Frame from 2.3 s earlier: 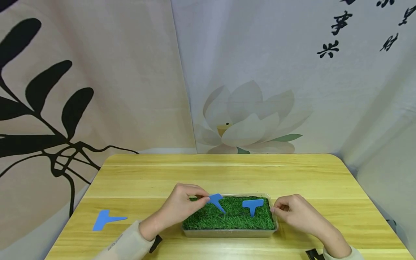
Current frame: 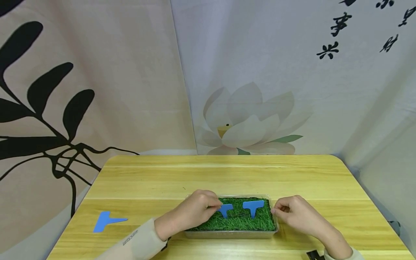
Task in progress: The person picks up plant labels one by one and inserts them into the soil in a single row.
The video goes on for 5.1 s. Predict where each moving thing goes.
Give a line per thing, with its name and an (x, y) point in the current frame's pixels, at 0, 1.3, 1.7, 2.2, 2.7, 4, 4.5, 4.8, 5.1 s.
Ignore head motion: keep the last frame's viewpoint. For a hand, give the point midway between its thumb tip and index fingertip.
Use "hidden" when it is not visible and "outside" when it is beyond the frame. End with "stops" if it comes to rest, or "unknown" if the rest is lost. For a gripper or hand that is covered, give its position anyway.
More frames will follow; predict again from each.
left hand: (220, 209) (224, 208) (221, 203) (207, 192) (183, 180) (128, 182) (106, 198) (99, 212) (100, 218)

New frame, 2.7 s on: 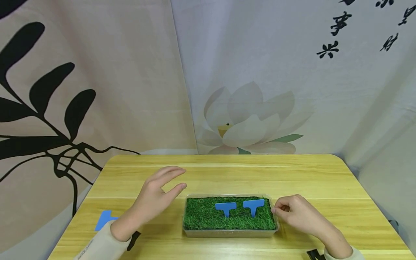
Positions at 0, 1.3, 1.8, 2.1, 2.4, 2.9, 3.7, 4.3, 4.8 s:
blue T-shaped plant label: (107, 219) (107, 219) (107, 219) (107, 219) (107, 219) (108, 218) (111, 216) (115, 212) (115, 209)
left hand: (184, 179) (129, 181) (107, 197) (100, 211) (101, 217) (104, 221) (107, 216) (110, 207) (109, 202)

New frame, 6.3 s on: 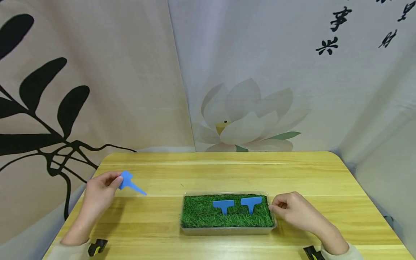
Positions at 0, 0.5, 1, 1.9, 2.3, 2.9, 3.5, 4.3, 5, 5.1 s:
blue T-shaped plant label: (127, 182) (140, 180) (148, 180) (167, 185) (176, 189) (187, 195) (191, 200) (191, 202) (195, 205) (195, 205)
left hand: (121, 176) (132, 176) (140, 177) (160, 182) (170, 186) (181, 192) (186, 195) (188, 199) (192, 201) (193, 201)

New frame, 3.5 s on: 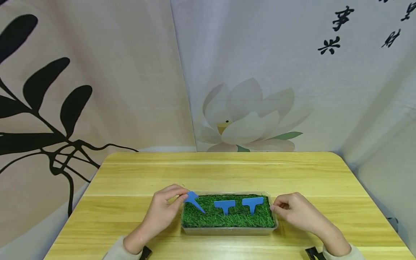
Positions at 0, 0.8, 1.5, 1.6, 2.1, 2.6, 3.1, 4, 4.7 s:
blue T-shaped plant label: (192, 199) (192, 202) (196, 205) (196, 205) (198, 206) stops
left hand: (187, 195) (189, 198) (193, 200) (194, 200) (196, 201) (198, 203) stops

